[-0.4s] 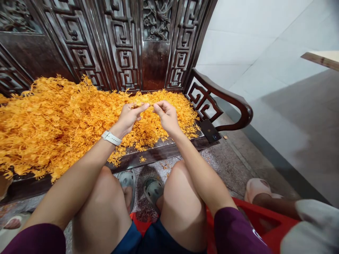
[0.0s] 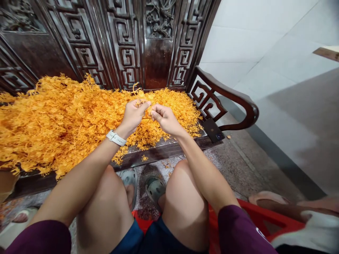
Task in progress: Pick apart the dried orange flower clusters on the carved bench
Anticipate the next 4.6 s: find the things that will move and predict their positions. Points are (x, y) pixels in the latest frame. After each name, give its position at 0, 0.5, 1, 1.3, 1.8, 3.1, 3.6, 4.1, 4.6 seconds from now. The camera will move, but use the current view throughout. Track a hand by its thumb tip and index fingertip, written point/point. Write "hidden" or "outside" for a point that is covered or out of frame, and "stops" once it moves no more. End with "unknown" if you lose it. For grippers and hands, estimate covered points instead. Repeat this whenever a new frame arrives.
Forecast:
orange flower sprig: (142, 101) (126, 89) (141, 104) (148, 107) (144, 98) (158, 119) (160, 122) (131, 112) (133, 107)
left hand: (152, 102)/(149, 105) (135, 92)/(128, 96) (153, 108)/(146, 110) (156, 113)/(148, 115) (147, 92)/(140, 103) (159, 120)/(153, 123) (161, 119)/(150, 125) (126, 87)/(129, 90) (132, 88)/(137, 97)
right hand: (149, 112)/(155, 117) (134, 184)/(138, 184) (163, 102)/(162, 104) (153, 105)/(157, 109) (153, 111)/(153, 116) (162, 103)/(164, 108) (178, 106)/(171, 112) (174, 97)/(177, 100) (176, 99)/(177, 100)

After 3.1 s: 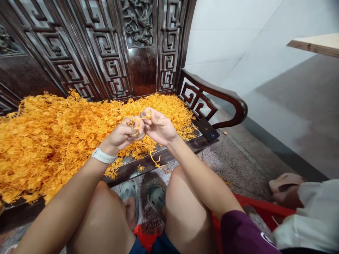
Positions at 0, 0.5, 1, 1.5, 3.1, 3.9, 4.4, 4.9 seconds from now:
orange flower sprig: (143, 127) (143, 131) (115, 123) (118, 117) hidden hidden hidden hidden
tangled orange flower clump: hidden hidden hidden hidden (122, 113) (125, 109) (117, 110) (115, 109)
left hand: (143, 129)/(139, 132) (144, 128)/(134, 135) (106, 98)/(108, 102) (114, 98)/(120, 107) (133, 121)/(133, 116) (124, 111)/(123, 113) (115, 99)/(114, 98) (75, 88)/(86, 96)
right hand: (146, 110)/(148, 116) (157, 113)/(155, 119) (160, 102)/(163, 104) (162, 103)/(164, 104) unknown

